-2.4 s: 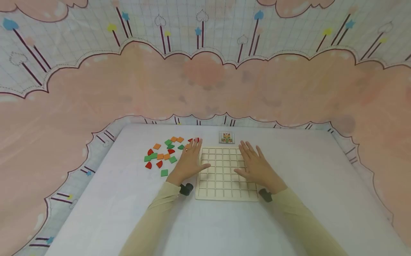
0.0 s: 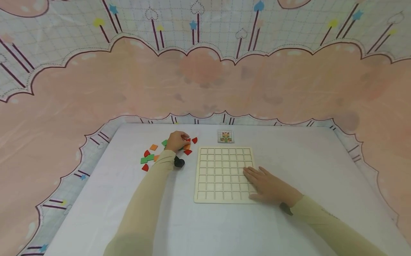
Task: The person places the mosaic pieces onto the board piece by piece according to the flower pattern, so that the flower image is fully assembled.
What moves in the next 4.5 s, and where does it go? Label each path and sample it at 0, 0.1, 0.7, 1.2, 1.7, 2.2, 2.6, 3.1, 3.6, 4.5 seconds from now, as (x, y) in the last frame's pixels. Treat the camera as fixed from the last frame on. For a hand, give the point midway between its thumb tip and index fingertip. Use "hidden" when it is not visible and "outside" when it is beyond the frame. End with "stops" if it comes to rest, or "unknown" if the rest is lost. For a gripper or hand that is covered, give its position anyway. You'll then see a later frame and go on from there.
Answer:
small red triangle tile: (188, 140) (188, 140) (190, 140) (199, 143) (215, 148) (223, 153) stops
left hand: (186, 141) (186, 141) (187, 141) (196, 143) (212, 149) (221, 154) stops

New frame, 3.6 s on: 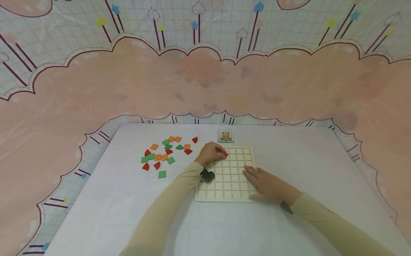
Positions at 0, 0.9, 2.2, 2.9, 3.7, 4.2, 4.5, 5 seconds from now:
left hand: (222, 156) (223, 156) (191, 139) stops

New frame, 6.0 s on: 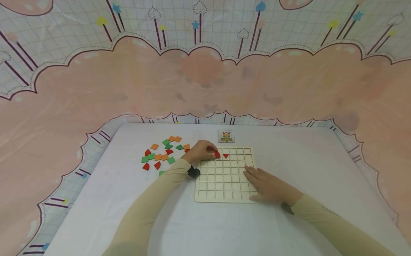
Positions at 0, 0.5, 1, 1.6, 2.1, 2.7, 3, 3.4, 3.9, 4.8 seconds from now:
left hand: (213, 154) (214, 156) (214, 157) (214, 157) (212, 154) (187, 142) (185, 149) (184, 153) (188, 153) (187, 155)

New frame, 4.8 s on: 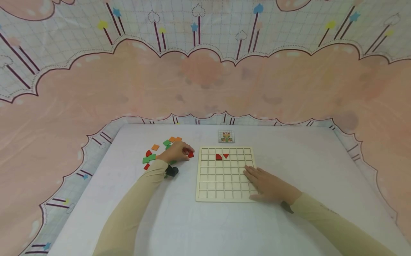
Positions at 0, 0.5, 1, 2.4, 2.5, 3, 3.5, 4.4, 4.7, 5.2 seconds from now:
red quarter-circle tile: (191, 155) (191, 155) (192, 153) (230, 154) (231, 154) (233, 156) stops
left hand: (188, 156) (187, 156) (189, 154) (227, 154) (228, 154) (229, 155) (229, 157) (221, 155) (221, 155) (219, 152)

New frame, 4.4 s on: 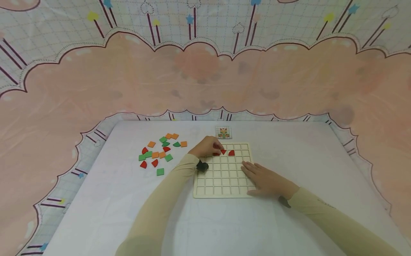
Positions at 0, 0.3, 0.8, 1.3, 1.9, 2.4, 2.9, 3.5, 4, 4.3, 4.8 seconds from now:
orange square tile: (184, 144) (184, 144) (184, 144) (184, 144) (184, 144) (184, 144) (186, 145) (188, 146) (187, 145) (187, 146) (194, 146)
left hand: (218, 151) (219, 151) (216, 148) (197, 142) (172, 139) (179, 143) (183, 145) (184, 146) (183, 146) (184, 146) (190, 147)

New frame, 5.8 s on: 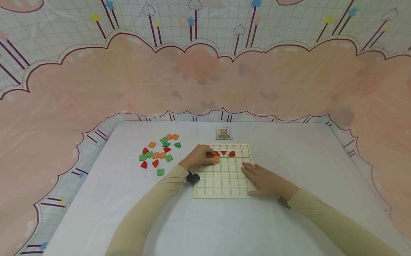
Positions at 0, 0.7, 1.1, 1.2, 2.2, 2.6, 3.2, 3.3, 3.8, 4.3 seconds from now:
left hand: (212, 160) (212, 160) (211, 160) (210, 160) (164, 149) (155, 153) (153, 156) stops

